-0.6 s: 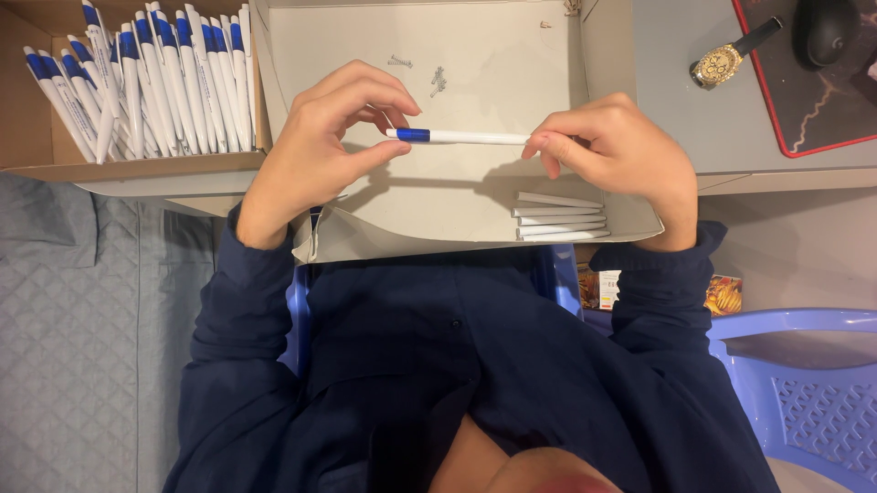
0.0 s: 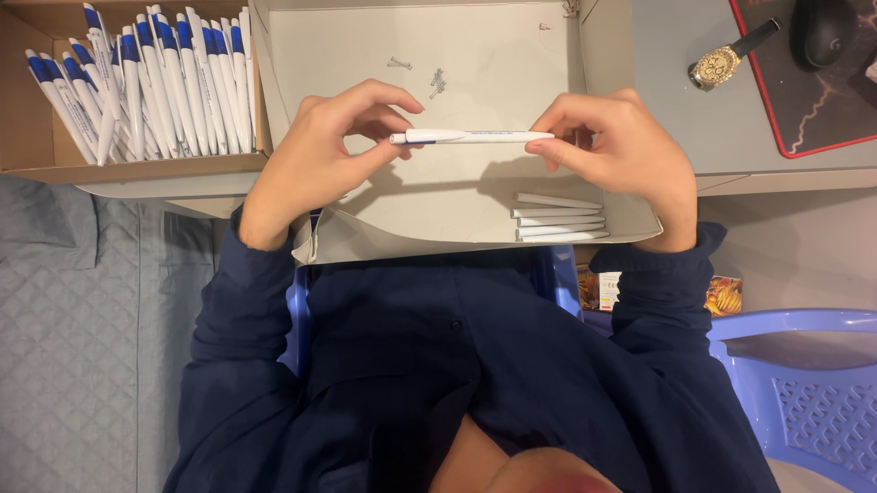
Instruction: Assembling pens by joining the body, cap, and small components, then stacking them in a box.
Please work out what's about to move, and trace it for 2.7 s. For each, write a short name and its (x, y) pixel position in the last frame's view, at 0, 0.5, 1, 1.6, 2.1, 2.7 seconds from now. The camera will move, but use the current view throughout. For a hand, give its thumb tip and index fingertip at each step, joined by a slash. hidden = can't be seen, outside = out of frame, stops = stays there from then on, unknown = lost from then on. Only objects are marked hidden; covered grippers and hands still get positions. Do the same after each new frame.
white pen with blue cap: (471, 136) (474, 135) (471, 138) (470, 140) (466, 138) (168, 63)
left hand: (398, 142)/(419, 113) (410, 134)/(423, 124) (413, 142)/(419, 124) (414, 145)/(419, 133) (412, 138)/(415, 123) outside
right hand: (529, 144)/(541, 149) (531, 143)/(545, 144) (530, 148)/(538, 155) (530, 150)/(542, 168) (525, 158)/(537, 176) (524, 173)/(516, 175)

